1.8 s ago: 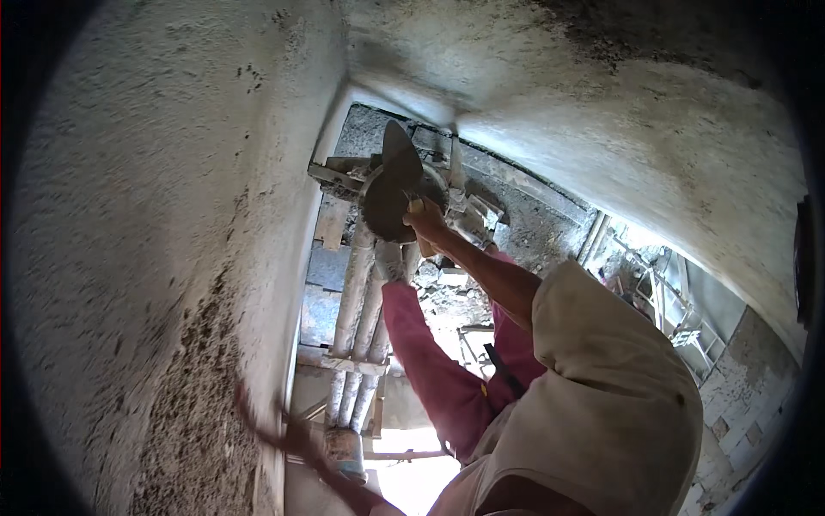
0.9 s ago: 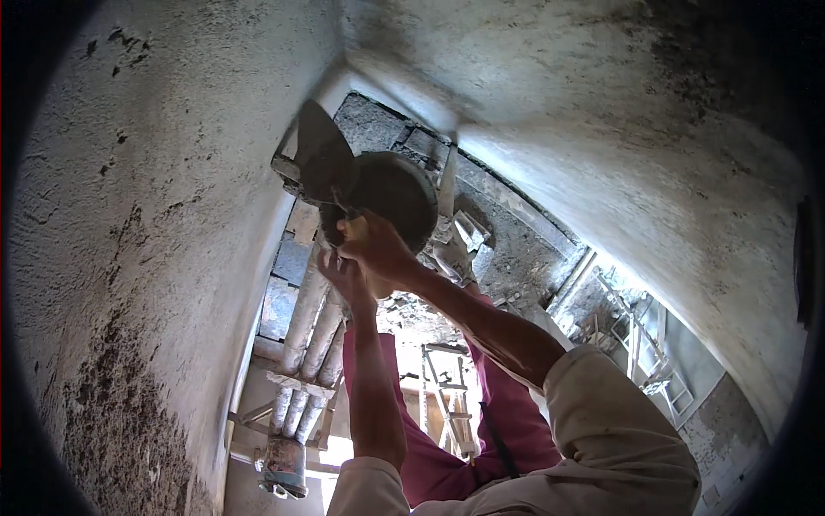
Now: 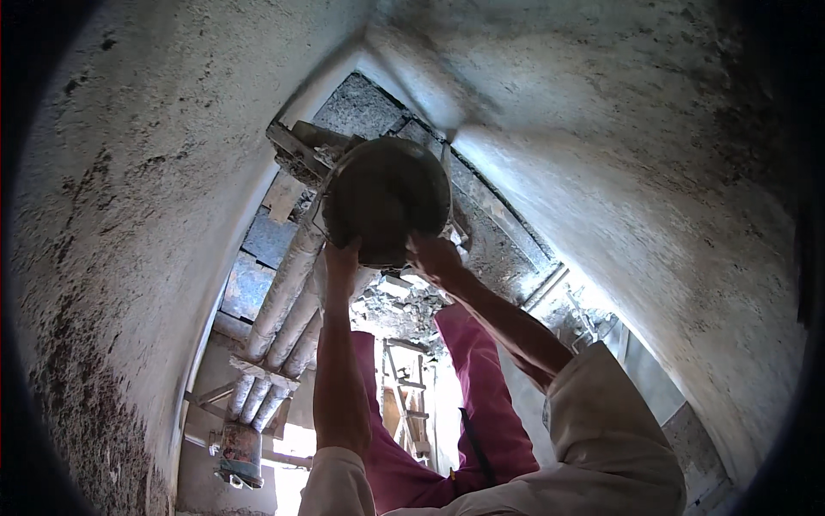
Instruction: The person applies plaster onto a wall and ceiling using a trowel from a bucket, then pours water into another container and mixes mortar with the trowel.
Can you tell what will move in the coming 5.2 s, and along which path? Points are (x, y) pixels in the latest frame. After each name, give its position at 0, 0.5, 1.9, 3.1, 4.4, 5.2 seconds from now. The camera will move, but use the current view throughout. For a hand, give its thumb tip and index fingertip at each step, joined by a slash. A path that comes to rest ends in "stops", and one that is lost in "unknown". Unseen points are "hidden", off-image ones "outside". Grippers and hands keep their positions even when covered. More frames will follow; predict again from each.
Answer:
metal trowel with wooden handle: (397, 217) (412, 229) hidden hidden outside hidden
dark mortar bucket with wire handle: (387, 203) (394, 230) hidden hidden hidden hidden
left hand: (362, 234)/(345, 222) (327, 239)/(320, 229) outside unknown
right hand: (411, 250)/(416, 237) (437, 264)/(436, 245) unknown

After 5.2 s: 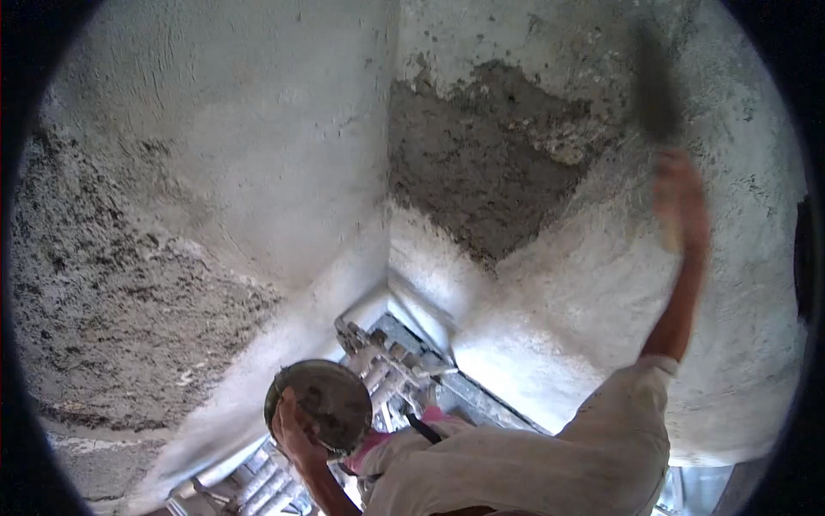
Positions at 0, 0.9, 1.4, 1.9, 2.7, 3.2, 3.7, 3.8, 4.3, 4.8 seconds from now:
metal trowel with wooden handle: (659, 116) (407, 345) (437, 367) (334, 355) (514, 139) (572, 98) (388, 273) (453, 182) (484, 132) (586, 126)
dark mortar bucket with wire handle: (320, 409) (370, 368) (355, 372) (310, 413) (332, 394) (347, 402) (321, 408) (321, 410) (333, 420) (326, 422)
left hand: (286, 395)/(293, 388) (430, 364)/(411, 342) (379, 365)/(369, 348) (298, 389)/(291, 374) (301, 391)/(302, 380) (318, 389)/(323, 383) (295, 409)/(296, 396) (296, 412)/(295, 400) (301, 432)/(299, 420) (306, 437)/(303, 425)
right hand: (673, 164)/(667, 152) (433, 371)/(426, 358) (449, 377)/(451, 362) (445, 345)/(428, 318) (551, 170)/(557, 161) (601, 124)/(607, 111) (486, 268)/(474, 245) (521, 197)/(512, 191) (507, 155)/(512, 148) (622, 163)/(621, 145)

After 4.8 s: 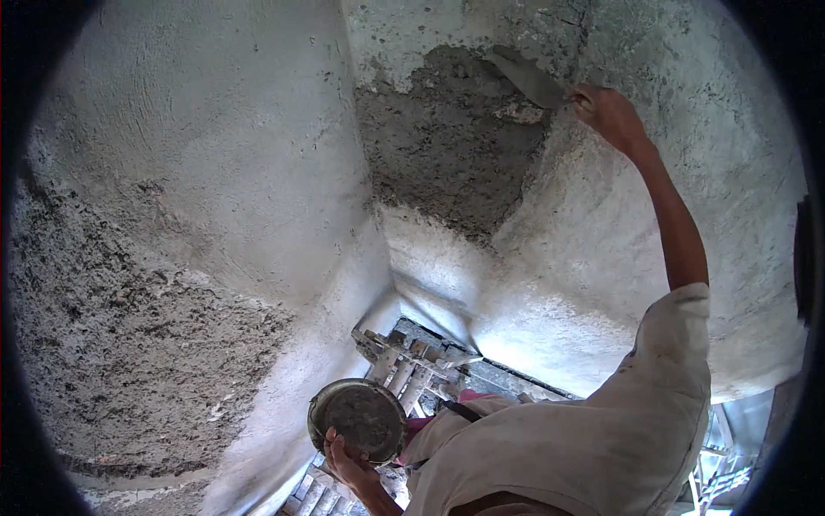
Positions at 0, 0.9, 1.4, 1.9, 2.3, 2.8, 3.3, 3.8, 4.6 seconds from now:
metal trowel with wooden handle: (535, 84) (484, 130) (523, 75) (387, 363) (379, 381) (395, 416) (409, 400) (395, 396) (355, 125)
left hand: (340, 440)/(335, 430) (335, 448)/(331, 440) (339, 451)/(336, 444) (346, 443)/(342, 435) (373, 428)/(370, 418) (384, 405)/(384, 395) (365, 415)/(365, 403) (355, 423)/(353, 411) (338, 431)/(335, 421)
right hand: (577, 108)/(572, 93) (525, 154)/(522, 142) (551, 101)/(551, 89) (438, 351)/(426, 340) (394, 392)/(386, 387) (433, 410)/(429, 400) (433, 404)/(435, 388) (432, 398)/(429, 384) (401, 134)/(400, 125)

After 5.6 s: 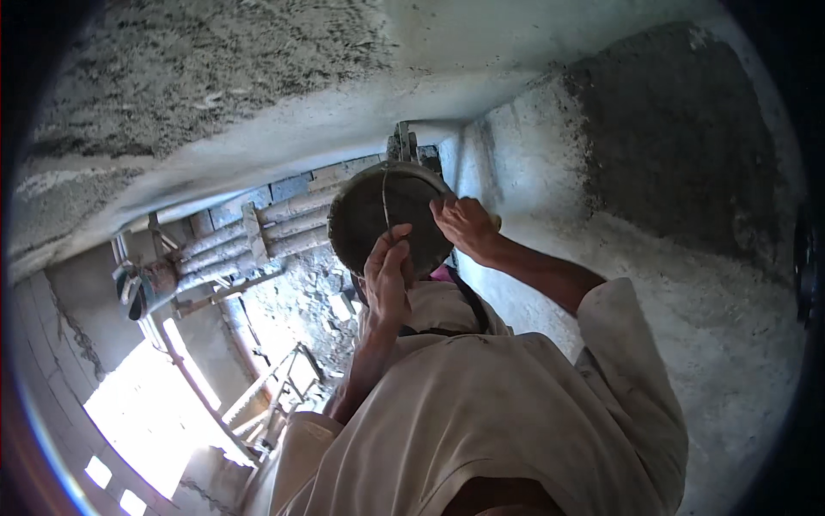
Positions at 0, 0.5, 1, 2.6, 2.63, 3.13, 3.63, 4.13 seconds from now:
metal trowel with wooden handle: (432, 196) (375, 251) (417, 229) (426, 168) (424, 164) (425, 129) (577, 178) (522, 220)
dark mortar bucket with wire handle: (392, 222) (383, 217) (380, 209) (371, 227) (368, 227) (385, 222) (468, 194) (466, 209)
left hand: (400, 243)/(406, 228) (414, 235)/(422, 221) (360, 227)/(367, 210) (342, 244)/(349, 227) (336, 246)/(343, 229) (283, 224)/(283, 203) (397, 190)/(403, 170) (432, 234)/(430, 171)
right hand: (449, 219)/(446, 207) (431, 273)/(431, 256) (459, 264)/(463, 239) (415, 211)/(417, 207) (410, 211)/(412, 206) (405, 207)/(416, 194) (546, 226)/(552, 221) (533, 281)/(549, 265)

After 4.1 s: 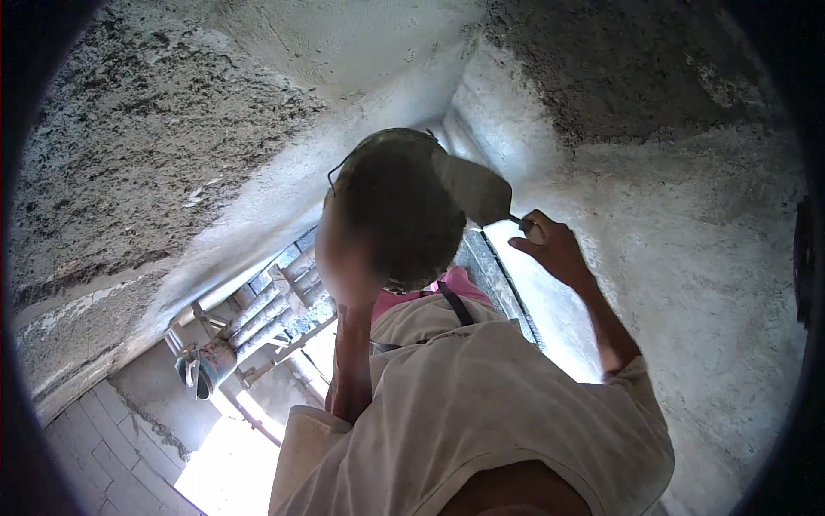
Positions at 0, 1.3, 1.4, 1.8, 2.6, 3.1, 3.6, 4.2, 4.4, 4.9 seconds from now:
metal trowel with wooden handle: (480, 193) (438, 232) (435, 228) (590, 207) (521, 173) (450, 224) (452, 222) (699, 107) (780, 160) (605, 234)
dark mortar bucket with wire handle: (393, 210) (401, 228) (400, 229) (401, 246) (446, 213) (435, 211) (425, 218) (419, 237) (446, 236) (504, 196)
left hand: (370, 244)/(349, 193) (363, 269)/(346, 229) (363, 272)/(345, 229) (369, 283)/(350, 241) (421, 251)/(403, 183) (396, 256)/(372, 182) (381, 261)/(369, 213) (377, 276)/(356, 223) (393, 268)/(380, 208) (461, 222)/(458, 156)
right hand: (513, 248)/(527, 226) (498, 264)/(497, 240) (509, 265)/(508, 238) (657, 262)/(644, 231) (571, 217)/(567, 197) (487, 259)/(488, 234) (511, 260)/(507, 238) (743, 256)/(718, 131) (768, 216)/(774, 195) (624, 299)/(634, 280)

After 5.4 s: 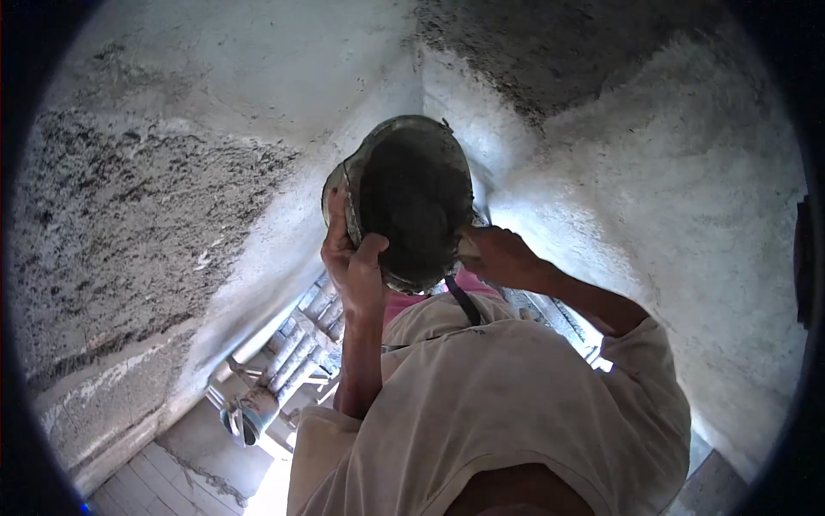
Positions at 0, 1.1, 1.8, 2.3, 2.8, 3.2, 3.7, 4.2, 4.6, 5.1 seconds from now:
metal trowel with wooden handle: (432, 226) (58, 122) (574, 158) (417, 229) (387, 217) (350, 223) hidden (705, 57) (399, 147) (371, 248)
dark mortar bucket with wire handle: (404, 203) (309, 257) (378, 186) (380, 207) (343, 222) (322, 224) (291, 249) (326, 214) (335, 203) (339, 218)
left hand: (380, 245)/(352, 185) (294, 310)/(264, 272) (343, 229)/(325, 183) (363, 251)/(330, 190) (322, 269)/(291, 216) (298, 276)/(275, 238) (277, 297)/(248, 264) (297, 252)/(279, 217) (318, 250)/(283, 196) (322, 264)/(292, 207)
right hand: (462, 259)/(460, 233) (132, 66)/(174, 47) (612, 226)/(611, 199) (457, 264)/(448, 236) (446, 236)/(437, 210) (424, 233)/(409, 205) outside (718, 140)/(727, 124) (470, 180)/(458, 157) (415, 276)/(410, 246)

